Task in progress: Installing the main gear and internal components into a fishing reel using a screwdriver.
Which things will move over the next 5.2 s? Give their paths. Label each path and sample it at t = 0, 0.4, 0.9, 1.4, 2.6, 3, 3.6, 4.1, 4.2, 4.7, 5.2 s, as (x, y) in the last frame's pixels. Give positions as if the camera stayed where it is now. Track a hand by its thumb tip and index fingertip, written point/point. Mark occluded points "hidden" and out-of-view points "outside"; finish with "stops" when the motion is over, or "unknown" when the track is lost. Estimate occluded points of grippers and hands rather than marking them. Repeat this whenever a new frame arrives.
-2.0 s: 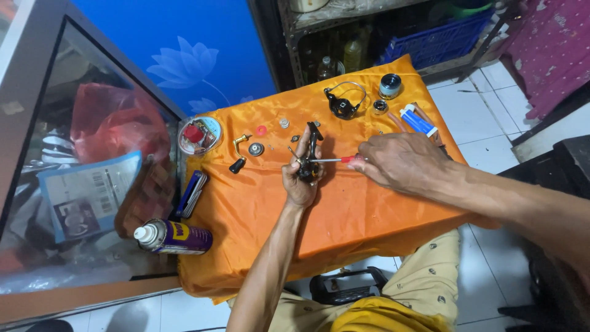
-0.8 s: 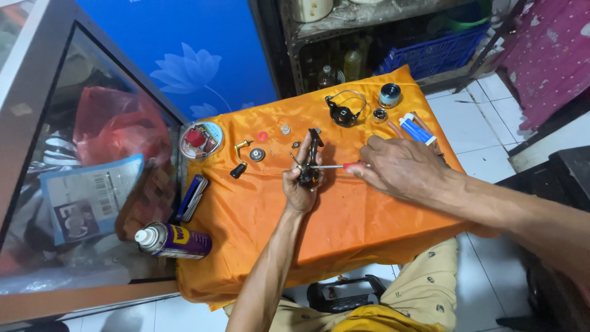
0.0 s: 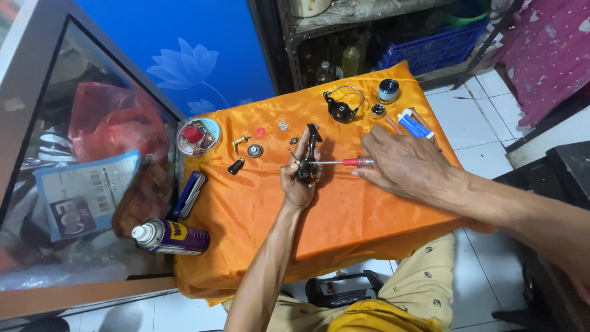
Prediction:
black and gold fishing reel body: (308, 166) (308, 166) (308, 164) (307, 167) (305, 165) (296, 163) (294, 167) (290, 162) (290, 161) (290, 159) (297, 157)
red-handled screwdriver: (350, 162) (351, 163) (401, 170) (441, 199) hidden (385, 155) (379, 157) stops
left hand: (294, 167)/(306, 128) (294, 167)/(306, 128) (293, 161)/(309, 127) (294, 167)/(305, 127) (293, 165)/(305, 127) (272, 160)/(303, 129) (268, 159)/(311, 131) (264, 158)/(298, 127) (263, 156)/(296, 126) (272, 152)/(290, 126) (282, 151)/(292, 130)
right hand: (359, 172)/(375, 153) (362, 169)/(374, 153) (414, 178)/(421, 166) (443, 207)/(441, 193) (438, 185)/(401, 173) (385, 161)/(365, 147) (373, 163)/(368, 148) (320, 180)/(314, 156) (310, 182)/(303, 157) (299, 173)/(298, 152) (302, 171)/(302, 147)

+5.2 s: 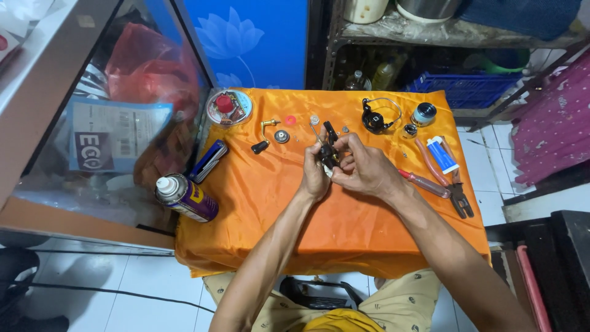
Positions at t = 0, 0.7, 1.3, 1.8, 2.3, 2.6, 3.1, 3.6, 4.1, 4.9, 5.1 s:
black and gold fishing reel body: (328, 154) (329, 153) (332, 153) (334, 153) (328, 158) (327, 160) (332, 164) (334, 164) (334, 165) (326, 153) (330, 155)
left hand: (315, 144)/(327, 127) (319, 144)/(324, 126) (331, 152)/(326, 119) (333, 151)/(331, 122) (306, 140)/(340, 124) (307, 144)/(345, 124) (314, 149)/(343, 137) (320, 148)/(338, 146) (319, 148)/(338, 147) (305, 141)/(329, 137) (311, 143)/(338, 140)
right hand: (333, 169)/(339, 145) (336, 169)/(339, 148) (338, 163)/(336, 146) (335, 166)/(335, 145) (341, 172)/(345, 148) (333, 184)/(347, 157) (328, 182)/(340, 154) (325, 182)/(345, 158) (323, 181)/(343, 157) (336, 179)/(346, 154) (336, 175)/(342, 153)

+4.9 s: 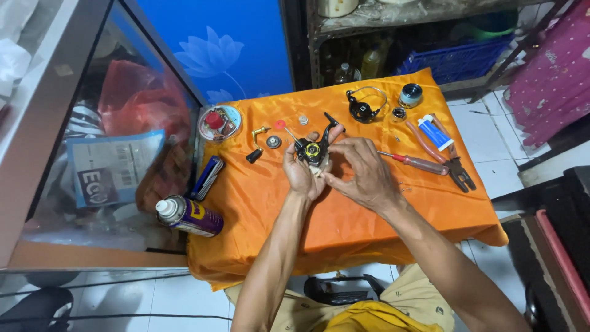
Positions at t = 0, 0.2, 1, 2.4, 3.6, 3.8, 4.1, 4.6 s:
red-handled screwdriver: (401, 159) (401, 159) (401, 159) (401, 159) (407, 159) (410, 153) (380, 180) (355, 183)
right hand: (325, 174)/(331, 149) (325, 170)/(326, 149) (325, 165)/(328, 146) (324, 172)/(321, 164) (418, 171)/(419, 158) (417, 162)/(418, 152) (399, 193)/(390, 178) (371, 194)/(362, 183)

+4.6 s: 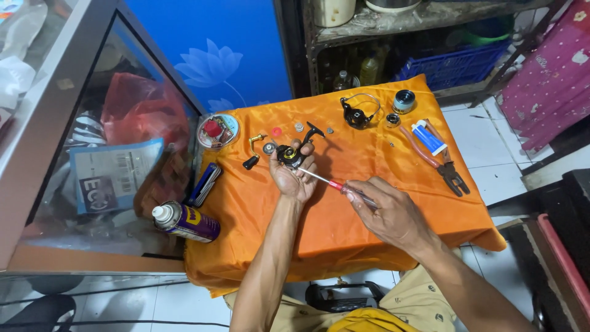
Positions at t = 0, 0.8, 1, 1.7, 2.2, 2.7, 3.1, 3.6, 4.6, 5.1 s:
red-handled screwdriver: (337, 185) (331, 188) (330, 189) (332, 189) (332, 190) (330, 194) (332, 195) (330, 195) (339, 193) (343, 195)
left hand: (274, 150)/(293, 145) (271, 148)/(292, 150) (272, 149)/(292, 150) (272, 149)/(292, 150) (268, 149)/(293, 153) (266, 149)/(292, 153) (266, 149)/(293, 154) (265, 151)/(293, 154) (268, 154)/(296, 156) (272, 155)/(300, 157)
right hand: (352, 195)/(344, 185) (346, 199)/(338, 187) (345, 200)/(338, 188) (347, 199)/(340, 187) (350, 195)/(339, 189) (341, 196)/(331, 189) (340, 204)/(331, 189) (334, 203)/(326, 187) (341, 199)/(352, 198) (342, 205)/(358, 200)

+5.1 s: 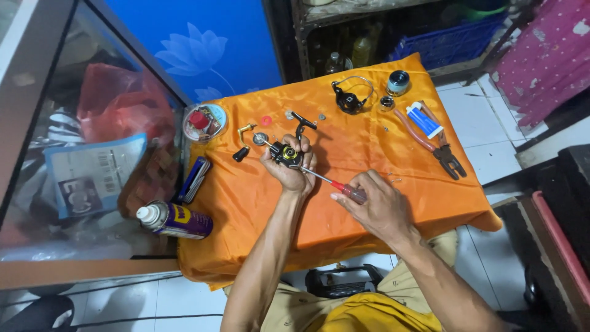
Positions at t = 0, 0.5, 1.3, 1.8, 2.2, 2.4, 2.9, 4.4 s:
right hand: (338, 197)/(354, 191) (345, 185)/(358, 199) (343, 195)/(358, 196) (340, 202)/(357, 188) (344, 193)/(356, 193) (342, 201)/(356, 190) (344, 204)/(357, 191) (458, 205)/(424, 178)

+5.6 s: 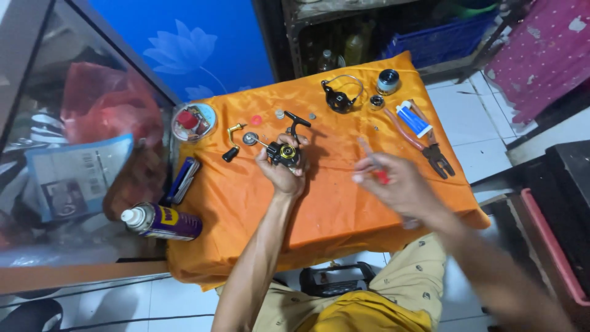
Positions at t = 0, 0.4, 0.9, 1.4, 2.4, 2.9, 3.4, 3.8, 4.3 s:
red-handled screwdriver: (381, 177) (323, 177) (319, 174) (315, 177) (329, 184) (426, 194) (430, 182) (447, 179) (369, 221)
small chrome reel cover piece: hidden hidden hidden (294, 167) (309, 171) (404, 180) (415, 171) stops
left hand: (258, 146)/(289, 145) (263, 150)/(295, 148) (263, 149)/(298, 148) (260, 155)/(294, 145) (251, 143)/(282, 139) (255, 145)/(282, 138) (256, 143)/(284, 134) (256, 143)/(284, 127) (263, 142)/(291, 133)
right hand: (358, 182)/(357, 167) (302, 166)/(302, 160) (300, 165)/(298, 161) (296, 167)/(297, 157) (308, 176)/(307, 166) (402, 189)/(402, 169) (416, 181)/(416, 168) (426, 180)/(427, 162) (376, 227)/(360, 214)

